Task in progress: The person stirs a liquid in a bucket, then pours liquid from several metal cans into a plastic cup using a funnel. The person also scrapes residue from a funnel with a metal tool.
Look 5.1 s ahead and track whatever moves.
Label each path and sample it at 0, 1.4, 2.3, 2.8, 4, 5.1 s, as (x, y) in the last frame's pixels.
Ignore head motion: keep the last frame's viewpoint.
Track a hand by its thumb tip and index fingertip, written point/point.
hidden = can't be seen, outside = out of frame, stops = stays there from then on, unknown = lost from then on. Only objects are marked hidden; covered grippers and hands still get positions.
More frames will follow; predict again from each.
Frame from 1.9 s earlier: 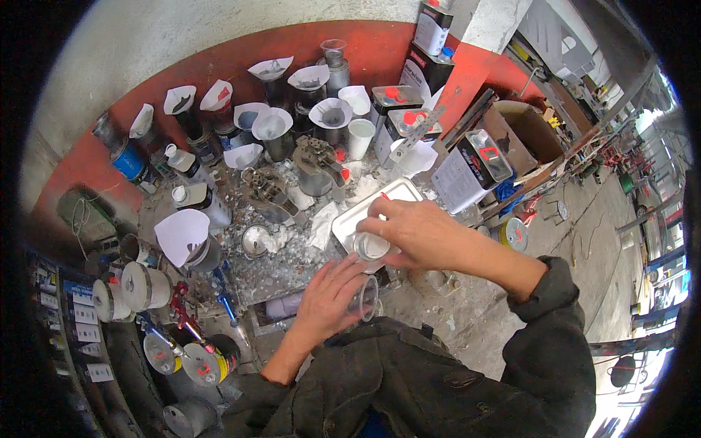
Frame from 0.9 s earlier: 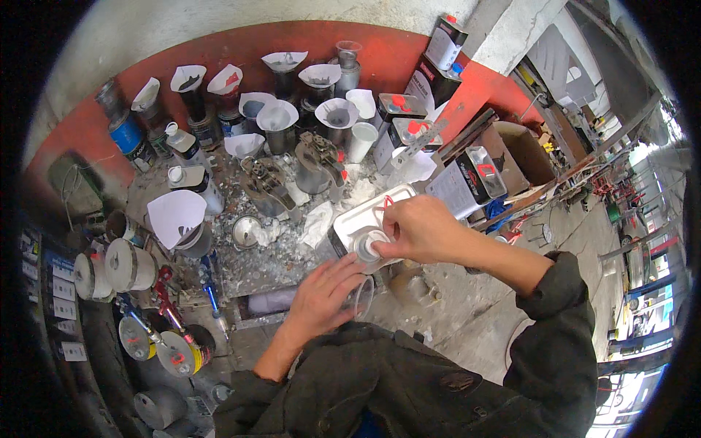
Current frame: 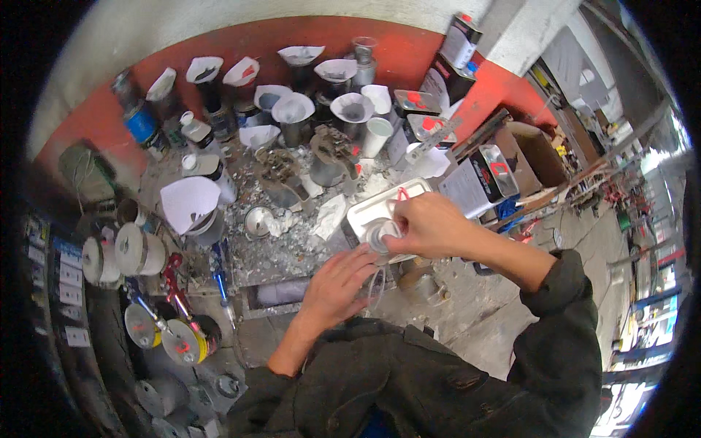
rectangular metal can with red handle: (383, 214) (383, 214) (399, 221) (472, 220) (405, 239) (392, 248)
clear plastic cup: (370, 288) (358, 304) (360, 309) (403, 303) (341, 276) (331, 290)
small whitish can cap: (382, 234) (494, 152) stops
left hand: (371, 296)/(375, 268) (358, 307)/(360, 274) (378, 320)/(348, 289) (419, 318)/(401, 278) (355, 289)/(329, 265) (341, 301)/(319, 279)
right hand: (388, 239)/(407, 227) (493, 153)/(497, 146) (404, 214)/(392, 201) (500, 196)/(490, 191) (371, 238)/(364, 235) (336, 261)/(332, 259)

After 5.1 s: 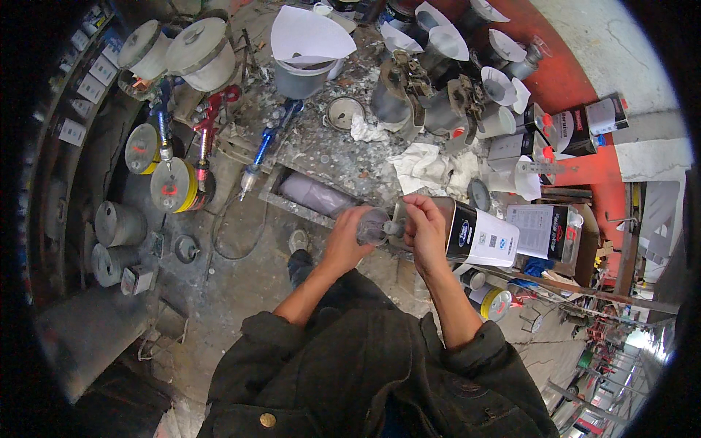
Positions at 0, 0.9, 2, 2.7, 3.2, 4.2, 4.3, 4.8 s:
rectangular metal can with red handle: (460, 231) (459, 231) (458, 229) (459, 228) (459, 229) (477, 232) (483, 234) (500, 240)
clear plastic cup: (371, 227) (369, 226) (369, 224) (369, 224) (370, 223) (382, 222) (390, 223) (427, 212)
left hand: (373, 244)/(369, 208) (371, 243)/(366, 208) (371, 241)/(364, 207) (371, 240)/(365, 207) (372, 241)/(365, 207) (384, 242)/(380, 204) (393, 244)/(390, 204) (430, 239)/(427, 185)
right hand: (407, 205)/(404, 199) (404, 203)/(400, 198) (402, 202)/(399, 197) (402, 200)/(399, 195) (403, 201)/(400, 195) (443, 205)/(440, 196) (463, 210)/(459, 199) (547, 234)/(540, 224)

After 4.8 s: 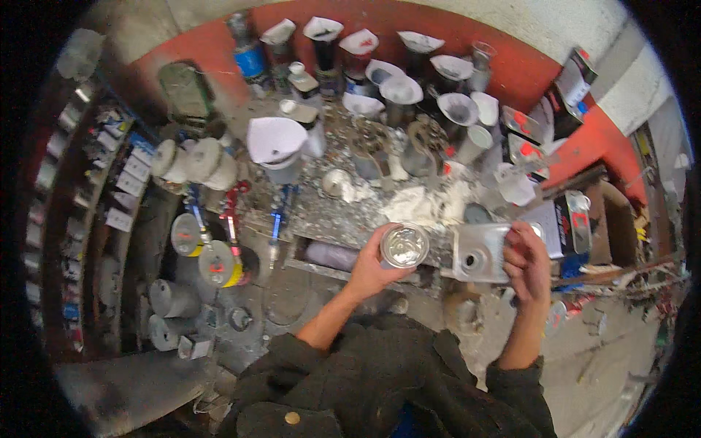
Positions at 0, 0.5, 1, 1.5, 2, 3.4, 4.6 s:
rectangular metal can with red handle: (491, 253) (514, 253) (520, 254) (522, 253) stops
clear plastic cup: (403, 247) (233, 144) (238, 143) (237, 143) (240, 137) (259, 128) (254, 134)
left hand: (411, 270)/(398, 224) (253, 157)/(227, 130) (249, 154)/(231, 131) (247, 158)/(229, 128) (244, 154)/(235, 118) (259, 131)/(278, 114) (262, 146)/(254, 111)
right hand: (524, 231)/(515, 224) (545, 234)/(538, 232) (552, 236)/(545, 232) stops

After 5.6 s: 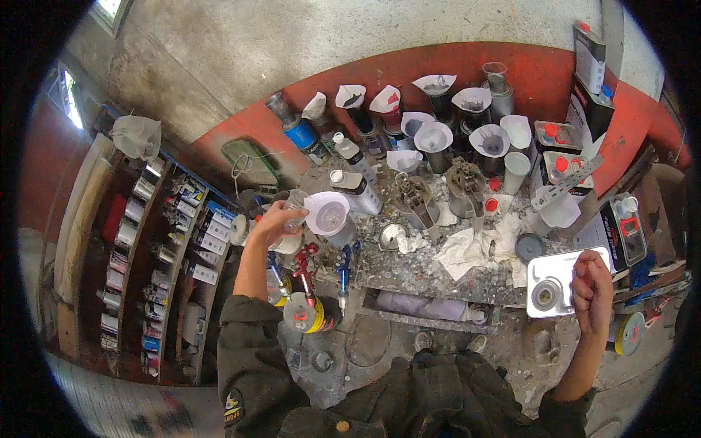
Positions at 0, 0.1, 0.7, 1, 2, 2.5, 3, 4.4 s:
rectangular metal can with red handle: (564, 284) (563, 284) (563, 283) (546, 284) (480, 297) stops
clear plastic cup: (295, 210) (293, 210) (294, 212) (391, 280) (435, 314) stops
left hand: (305, 204)/(296, 207) (302, 207)/(295, 208) (279, 207)/(302, 210) (387, 284)/(395, 272) (435, 329)/(426, 303) stops
right hand: (592, 262)/(585, 258) (591, 262)/(584, 257) (594, 260)/(586, 256) (577, 264)/(569, 258) (444, 289)/(444, 286) (439, 293)/(439, 290) stops

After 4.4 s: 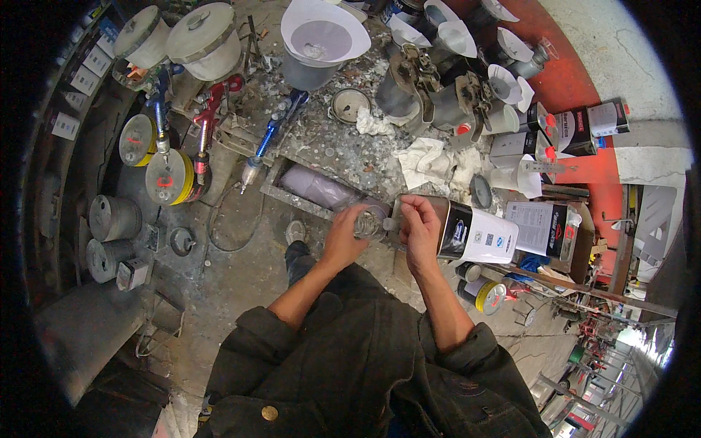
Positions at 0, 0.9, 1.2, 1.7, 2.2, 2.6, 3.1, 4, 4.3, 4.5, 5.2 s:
rectangular metal can with red handle: (458, 230) (476, 232) (489, 233) (509, 236) (509, 234) (511, 234) (514, 237) (516, 238) (517, 233) (513, 231) (493, 229)
clear plastic cup: (368, 221) (381, 222) (401, 222) (422, 222) (424, 221) (380, 155) (249, 28) (256, 23) (330, 102) (385, 180) (394, 211)
left hand: (366, 239)/(365, 207) (378, 240)/(379, 204) (403, 243)/(402, 203) (421, 245)/(423, 201) (422, 244)/(425, 199) (393, 185)/(377, 124) (276, 40)/(245, 10) (275, 35)/(248, 5) (347, 130)/(322, 77) (399, 205)/(383, 155) (398, 232)/(393, 190)
right hand: (404, 206)/(401, 199) (441, 205)/(438, 198) (489, 213)/(482, 205) (537, 227)/(529, 215) (537, 227)/(529, 216) (539, 226)/(532, 216) (541, 227)/(534, 217) (544, 230)/(539, 220) (542, 225)/(536, 213) (538, 222)/(531, 211) (470, 201)/(467, 194)

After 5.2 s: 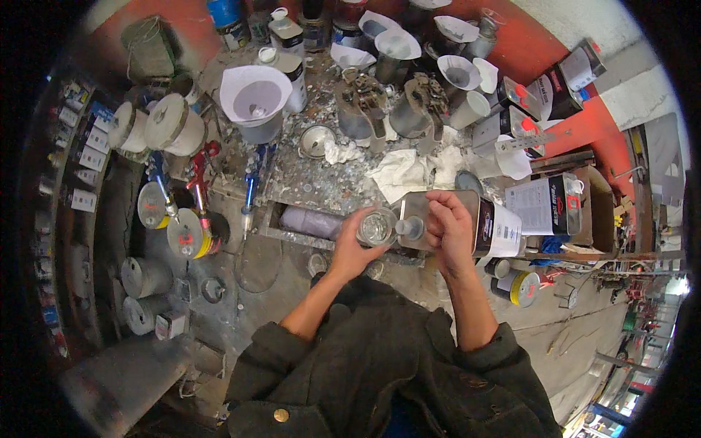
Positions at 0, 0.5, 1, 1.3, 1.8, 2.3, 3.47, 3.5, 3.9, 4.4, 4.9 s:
rectangular metal can with red handle: (464, 223) (443, 225) (441, 227) (437, 227) (450, 225) (488, 224) (500, 227) stops
clear plastic cup: (376, 228) (361, 233) (365, 234) (362, 236) (377, 234) (386, 209) (211, 93) (210, 92) (219, 79) (238, 70) (237, 70)
left hand: (384, 247)/(370, 209) (371, 251)/(357, 216) (374, 251)/(360, 218) (372, 252)/(358, 220) (382, 253)/(372, 216) (395, 234)/(382, 184) (217, 113)/(204, 71) (215, 113)/(204, 69) (215, 90)/(239, 52) (233, 76)/(263, 52) (234, 76)/(261, 53)
right hand: (432, 202)/(428, 196) (393, 208)/(391, 204) (390, 210)/(388, 205) (386, 212)/(385, 207) (434, 205)/(429, 199) (521, 208)/(510, 198) (527, 212)/(519, 202) stops

